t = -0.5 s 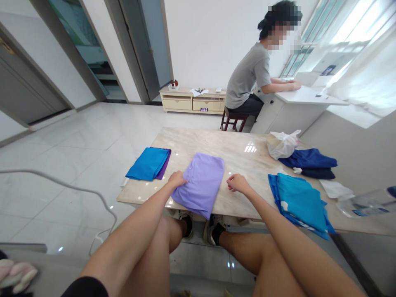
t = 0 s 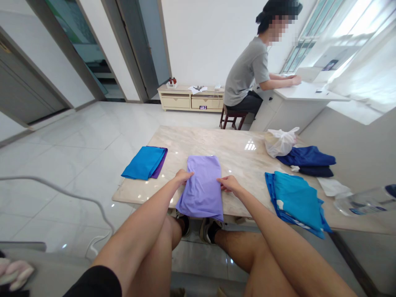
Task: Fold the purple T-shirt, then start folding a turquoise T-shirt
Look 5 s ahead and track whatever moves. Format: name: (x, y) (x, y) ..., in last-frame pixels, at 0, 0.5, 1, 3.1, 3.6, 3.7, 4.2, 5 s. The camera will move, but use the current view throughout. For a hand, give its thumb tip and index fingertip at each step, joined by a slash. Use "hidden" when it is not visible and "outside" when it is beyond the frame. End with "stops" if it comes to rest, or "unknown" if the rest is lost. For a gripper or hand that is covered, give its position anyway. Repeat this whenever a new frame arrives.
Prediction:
light purple T-shirt: (203, 186) (207, 185) (207, 166) (205, 187) (205, 188) (205, 189) (209, 182) (182, 191)
right hand: (216, 179)/(219, 183) (218, 172)/(221, 174) (228, 153)/(230, 154) (219, 186)/(222, 185) (216, 178)/(222, 180) (216, 179)/(222, 180) (221, 172)/(221, 172) (199, 172)/(197, 169)

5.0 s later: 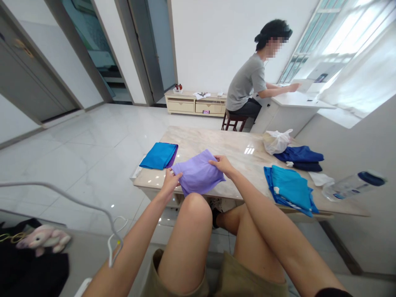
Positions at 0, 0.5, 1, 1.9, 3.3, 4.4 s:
light purple T-shirt: (198, 172) (190, 175) (191, 177) (156, 189) (163, 154) (163, 154)
turquoise T-shirt: (291, 187) (291, 187) (291, 187) (291, 187) hidden (266, 166)
left hand: (185, 171)/(177, 167) (176, 180)/(170, 179) (183, 179)/(179, 176) (154, 177)/(152, 174) (216, 213)/(215, 201) (207, 207)/(209, 198)
right hand: (209, 161)/(207, 160) (197, 159)/(193, 159) (199, 161)/(196, 160) (210, 167)/(208, 168) unknown

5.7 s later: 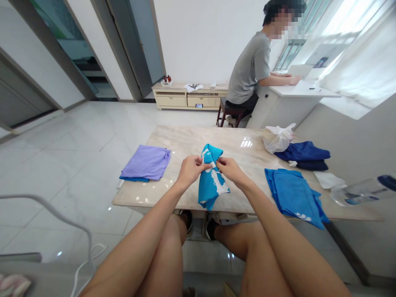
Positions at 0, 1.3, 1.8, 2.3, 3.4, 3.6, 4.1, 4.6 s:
turquoise T-shirt: (211, 177) (226, 170) (226, 170) (228, 181) (235, 246) (219, 261) (244, 185) (256, 148)
left hand: (212, 167)/(205, 167) (216, 169)/(204, 159) (209, 163)/(207, 155) (215, 178)/(212, 177) (130, 180)/(144, 166) (104, 167)/(122, 152) unknown
right hand: (212, 162)/(214, 168) (237, 153)/(233, 161) (242, 151)/(238, 160) (233, 159)/(231, 167) (316, 177)/(302, 166) (335, 163)/(321, 153) unknown

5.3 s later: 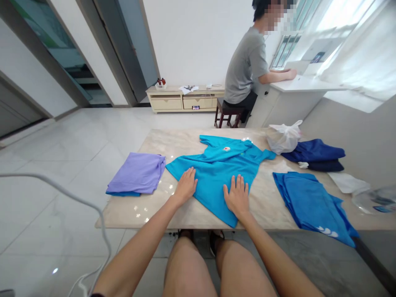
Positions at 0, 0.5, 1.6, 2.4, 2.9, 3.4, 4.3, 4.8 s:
turquoise T-shirt: (218, 173) (206, 185) (211, 183) (213, 197) (218, 187) (218, 183) (215, 191) (216, 198)
left hand: (196, 179)/(195, 170) (188, 217)/(184, 213) (194, 169)/(188, 162) (177, 188)/(175, 181) (182, 149)/(176, 144) (190, 195)/(190, 185) (183, 171)/(176, 163) (192, 191)/(188, 181)
right hand: (225, 186)/(234, 177) (224, 204)/(222, 190) (223, 175)/(227, 166) (241, 192)/(245, 180) (238, 154)/(244, 147) (232, 195)/(239, 182) (237, 174)/(244, 164) (239, 189)/(241, 180)

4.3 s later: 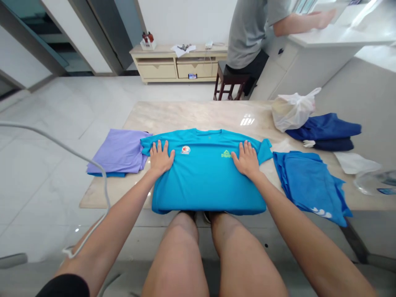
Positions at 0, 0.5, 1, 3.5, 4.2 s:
left hand: (173, 151)/(165, 142) (181, 172)/(178, 161) (182, 145)/(180, 136) (166, 178)/(169, 167) (166, 177)/(169, 166)
right hand: (233, 154)/(241, 143) (233, 170)/(236, 160) (219, 145)/(227, 136) unknown

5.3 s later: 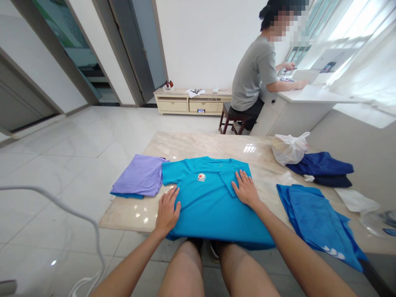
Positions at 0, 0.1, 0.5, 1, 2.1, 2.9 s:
right hand: (233, 182)/(236, 172) (236, 183)/(238, 173) (256, 195)/(258, 187) stops

